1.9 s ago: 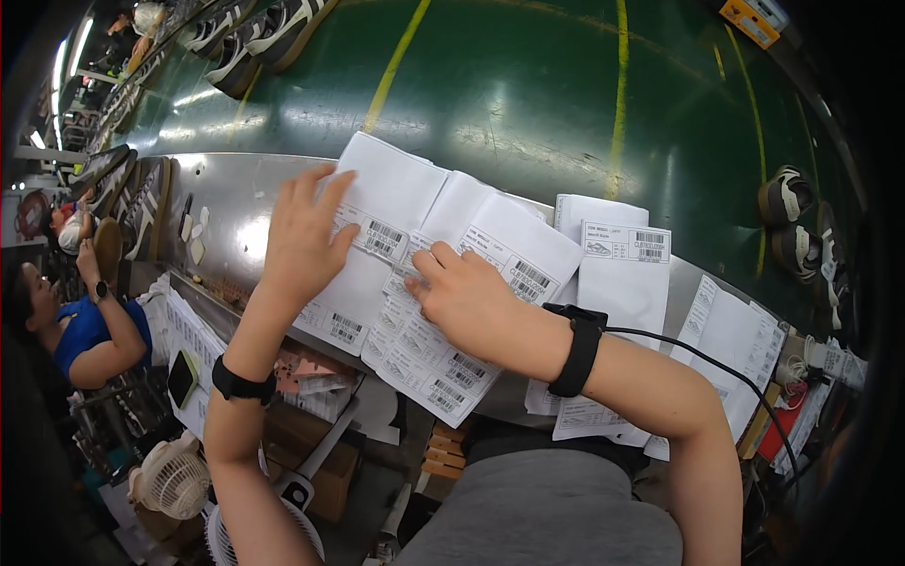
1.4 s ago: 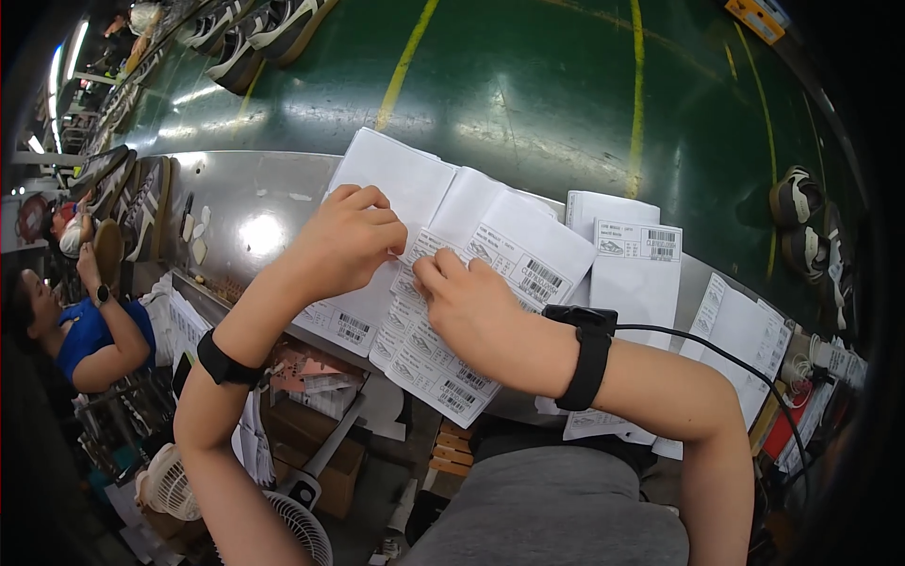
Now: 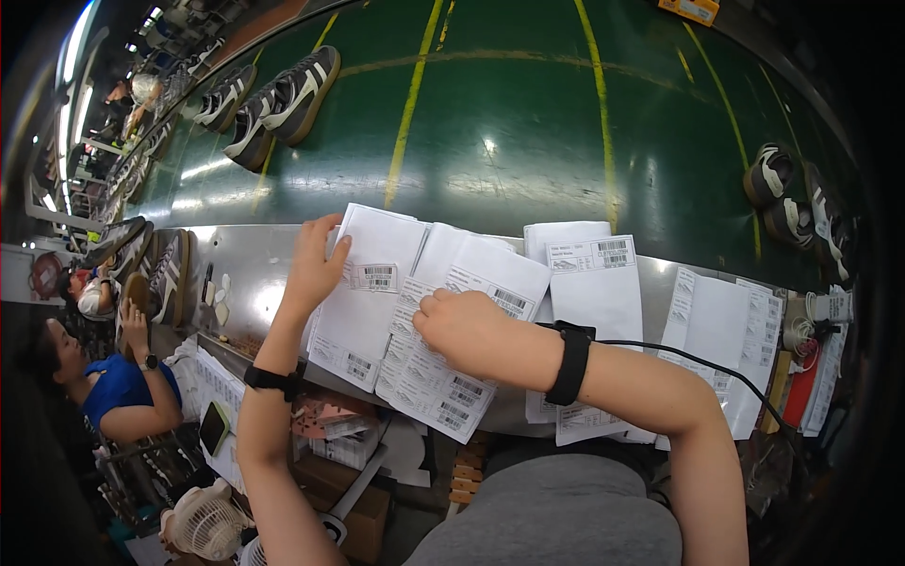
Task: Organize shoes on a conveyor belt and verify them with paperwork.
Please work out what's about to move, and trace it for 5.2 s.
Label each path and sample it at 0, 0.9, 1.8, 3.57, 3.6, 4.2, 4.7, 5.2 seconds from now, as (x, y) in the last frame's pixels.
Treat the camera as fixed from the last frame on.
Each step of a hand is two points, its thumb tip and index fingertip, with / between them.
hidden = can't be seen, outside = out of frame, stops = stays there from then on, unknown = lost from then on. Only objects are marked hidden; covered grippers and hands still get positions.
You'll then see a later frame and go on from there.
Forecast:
gray sneaker with white stripes: (303, 95) (303, 95) (303, 95) (303, 95) (303, 95) (303, 95) (334, 43) (460, 6)
gray sneaker with white stripes: (254, 125) (254, 125) (254, 125) (254, 125) (254, 125) (254, 125) (275, 86) (396, 99)
small barcode label: (375, 277) (336, 263) (354, 292) stops
left hand: (351, 247)/(342, 221) (335, 304)/(334, 261) (382, 344)/(381, 317) (492, 293)/(457, 249) (498, 287)/(463, 244) (361, 115)/(322, 82) (338, 116)/(299, 103) (441, 97)/(427, 101)
right hand: (447, 343)/(435, 329) (369, 252)/(374, 243) (433, 215)/(436, 194) (670, 407)/(675, 356) (677, 417)/(682, 362) (676, 389)/(684, 351) (674, 372)/(686, 328) (655, 365)/(675, 327)

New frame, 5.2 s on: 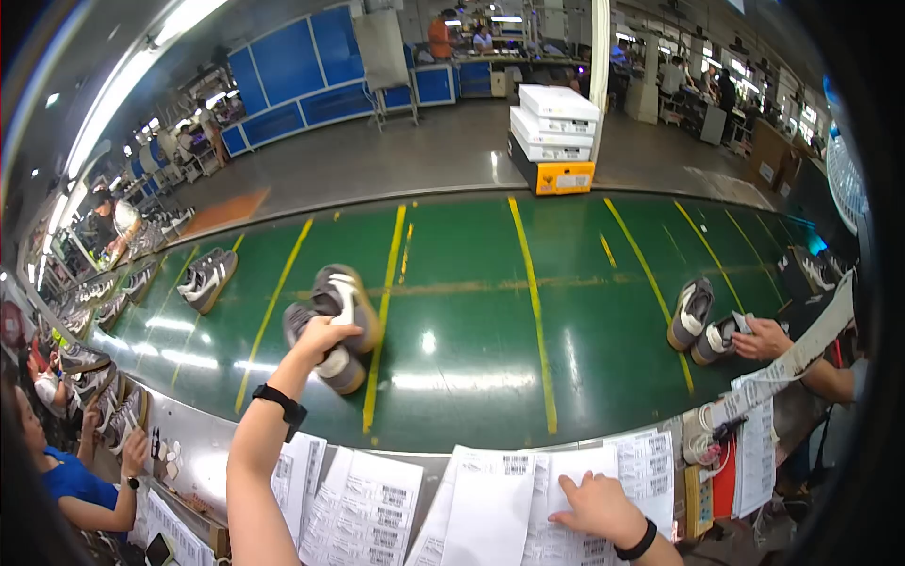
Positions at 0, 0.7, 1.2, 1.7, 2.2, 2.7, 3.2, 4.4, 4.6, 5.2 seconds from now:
gray sneaker with white stripes: (346, 307) (462, 330) (481, 402) (473, 414) (479, 415) (472, 418) (471, 466) (543, 339) stops
gray sneaker with white stripes: (320, 348) (412, 345) (412, 345) (412, 345) (412, 345) (412, 345) (412, 345) (422, 362) (418, 432) (432, 406)
left hand: (357, 337)/(348, 337) (467, 404)/(459, 381) (486, 482)/(475, 458) (457, 498)/(444, 468) (463, 500)/(445, 471) (458, 494)/(437, 469) (473, 528)/(448, 500) (432, 425)/(422, 405) (424, 514)/(404, 486) (429, 494)/(415, 467)
right hand: (551, 518)/(567, 485) (464, 336)/(464, 325) (483, 410)/(485, 377) (683, 308)/(690, 306) (683, 316)/(688, 309) (619, 280)/(626, 275) (473, 431)/(478, 414) (426, 363)/(424, 339) (428, 410)/(422, 399) (489, 409)/(494, 381)

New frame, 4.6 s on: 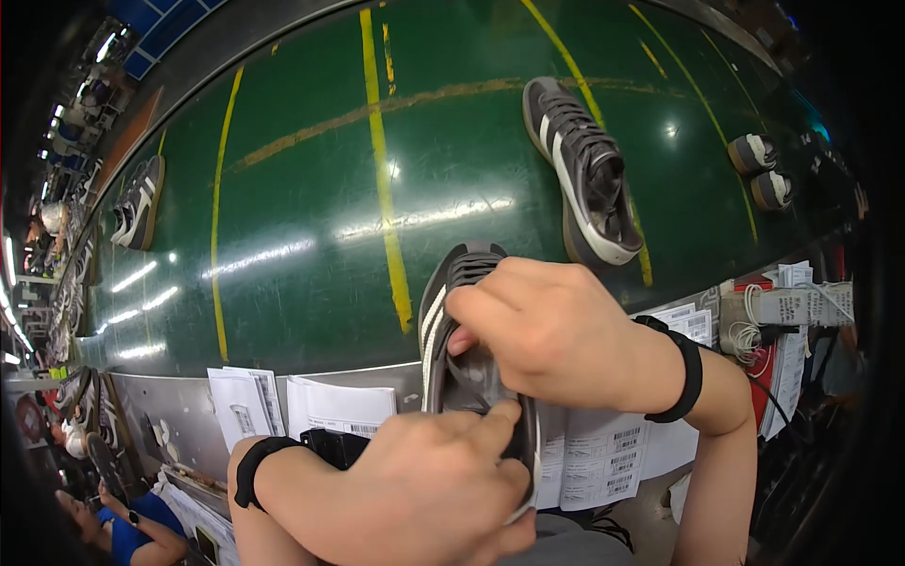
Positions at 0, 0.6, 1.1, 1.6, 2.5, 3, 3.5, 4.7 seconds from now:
gray sneaker with white stripes: (474, 368) (487, 328) (536, 165) stops
white label backing sheet: hidden hidden hidden hidden (794, 394) (707, 425) (657, 436) (657, 372)
white barcode sticker: hidden hidden hidden hidden (811, 395) (782, 404) (746, 412) (706, 316)
left hand: (516, 505)/(480, 476) (520, 478)/(493, 451) (613, 454)/(638, 416) (638, 446)/(647, 439) (694, 464)/(736, 413) (675, 504)/(727, 424) (665, 437)/(671, 410) (528, 517)/(535, 430)
right hand: (479, 318)/(468, 306) (603, 327)/(600, 267) (673, 454)/(697, 435) (666, 445)/(689, 427) (744, 475)/(764, 460) (706, 482)/(744, 460) (783, 430)/(773, 442) (718, 314)/(734, 304)

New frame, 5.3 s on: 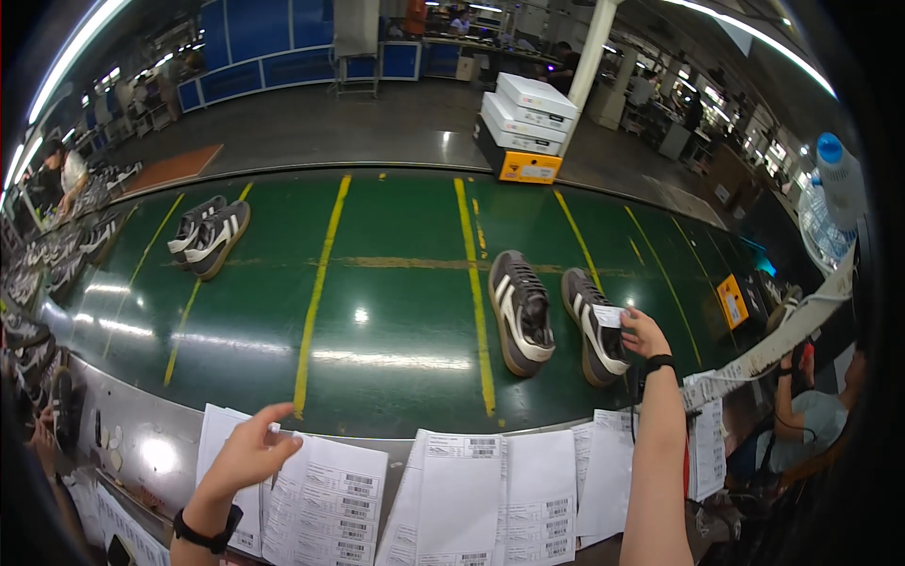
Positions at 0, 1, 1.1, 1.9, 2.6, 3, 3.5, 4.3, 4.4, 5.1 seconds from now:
gray sneaker with white stripes: (219, 238) (217, 244) (221, 251) (424, 330) (439, 338) (439, 338) (439, 338) (439, 338) (439, 338) (439, 391)
gray sneaker with white stripes: (194, 229) (182, 225) (180, 238) (362, 299) (356, 317) (380, 333) (380, 333) (366, 299) stops
white barcode sticker: (609, 317) (640, 324) stops
left hand: (298, 444)/(288, 410) (218, 274)/(195, 265) (221, 273)/(199, 269) (392, 399)/(390, 359) (390, 393)/(403, 352) unknown
right hand: (619, 318)/(627, 306) (536, 450)/(537, 439) (539, 454)/(541, 444) (489, 435)/(492, 426) (457, 375)/(463, 335) (477, 410)/(478, 373) (471, 417)/(470, 382) (470, 384)/(470, 367) (466, 368)/(464, 354) (442, 368)/(445, 349)

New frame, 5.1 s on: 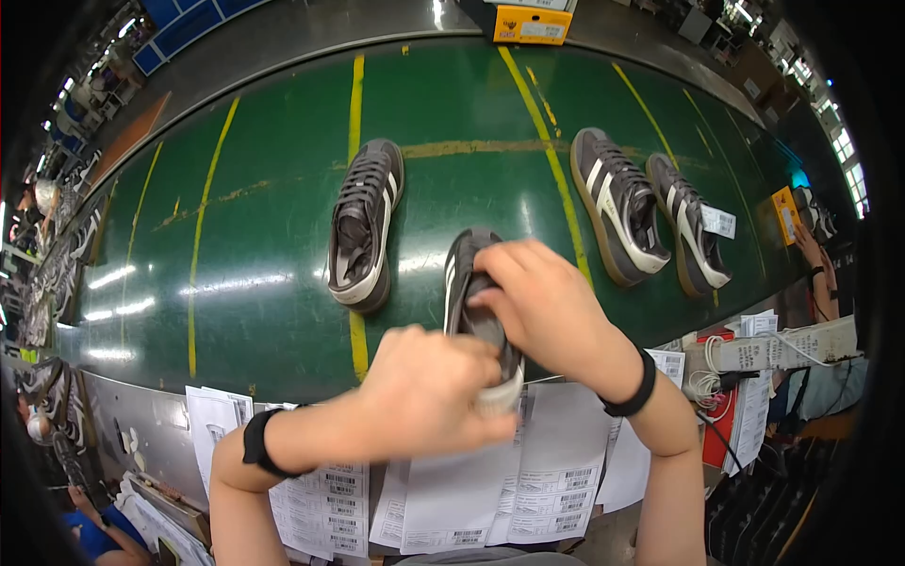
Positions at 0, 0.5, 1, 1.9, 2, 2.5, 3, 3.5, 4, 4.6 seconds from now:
gray sneaker with white stripes: (481, 318) (483, 398) (537, 358) (530, 223) stops
gray sneaker with white stripes: (365, 224) (365, 224) (365, 224) (388, 398) (389, 398) (405, 303) stops
bundle of white label sheets: (452, 488) (452, 488) (452, 488) (438, 482) (436, 481) (428, 477) (418, 519) (410, 534) (410, 538) (408, 530)
white barcode sticker: (495, 403) (495, 403) (495, 403) (463, 408) (460, 408) (442, 410) (425, 481) (419, 494) (420, 498) (411, 477)
left hand: (503, 418)/(462, 392) (508, 509)/(471, 479) (397, 341)/(377, 287) (412, 526)/(384, 491) (410, 510)/(377, 478) (391, 457)/(380, 422) (402, 524)/(401, 504) (395, 532)/(391, 516) (398, 539)/(392, 522) (397, 512)/(390, 496)
right hand: (484, 297)/(485, 270) (475, 319)/(476, 326) (555, 260)/(547, 249) (402, 325)/(418, 334) (400, 324)/(412, 321) (489, 425)/(497, 397) (484, 470)/(491, 445) (480, 489)/(498, 466) (484, 486)/(495, 468) (461, 502)/(469, 501)

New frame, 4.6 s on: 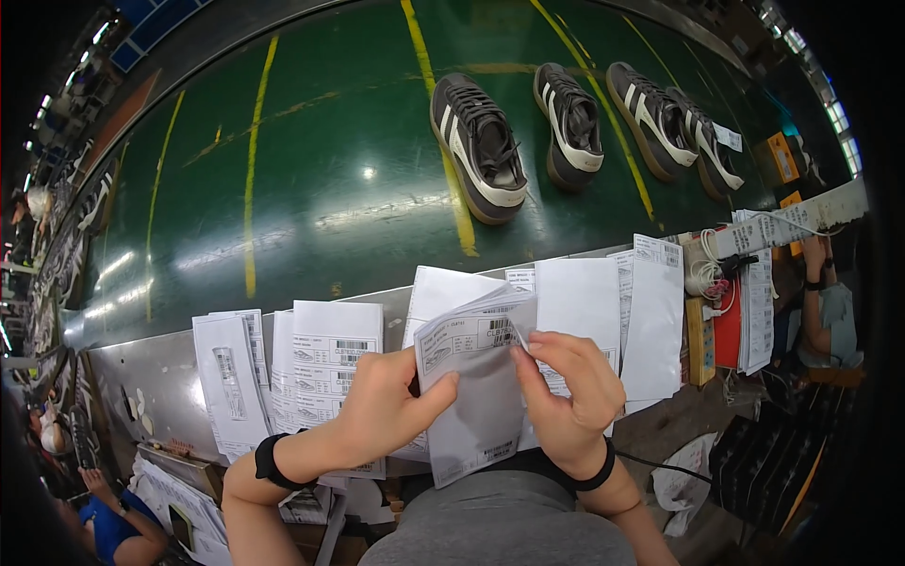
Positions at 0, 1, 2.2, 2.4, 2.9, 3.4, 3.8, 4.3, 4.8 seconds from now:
gray sneaker with white stripes: (568, 125) (570, 119) (438, 243) (429, 218) (424, 132) stops
gray sneaker with white stripes: (478, 147) (468, 134) (338, 145) (338, 145) (338, 145) (355, 261) (352, 240) (375, 134) (376, 140)
bundle of white label sheets: (474, 389) (411, 365) stops
white barcode sticker: (468, 337) (572, 33) (417, 102) (368, 49) (426, 18) (322, 128) (338, 137) (415, 88) (475, 123)
left hand: (455, 380)/(443, 370) (508, 225)/(481, 193) (479, 372)/(449, 277) (472, 348)/(460, 251) (420, 223)/(395, 171) (398, 385)/(359, 353) (391, 386)/(374, 342) (402, 224)/(391, 207) (362, 268)/(362, 228)
right hand: (524, 351)/(536, 338) (589, 132)/(585, 66) (451, 192)/(418, 127) (442, 176)/(401, 96) (467, 131)/(464, 52) (384, 252)/(331, 181) (384, 213)/(363, 160) (516, 110)/(470, 117) (504, 115)/(519, 114)

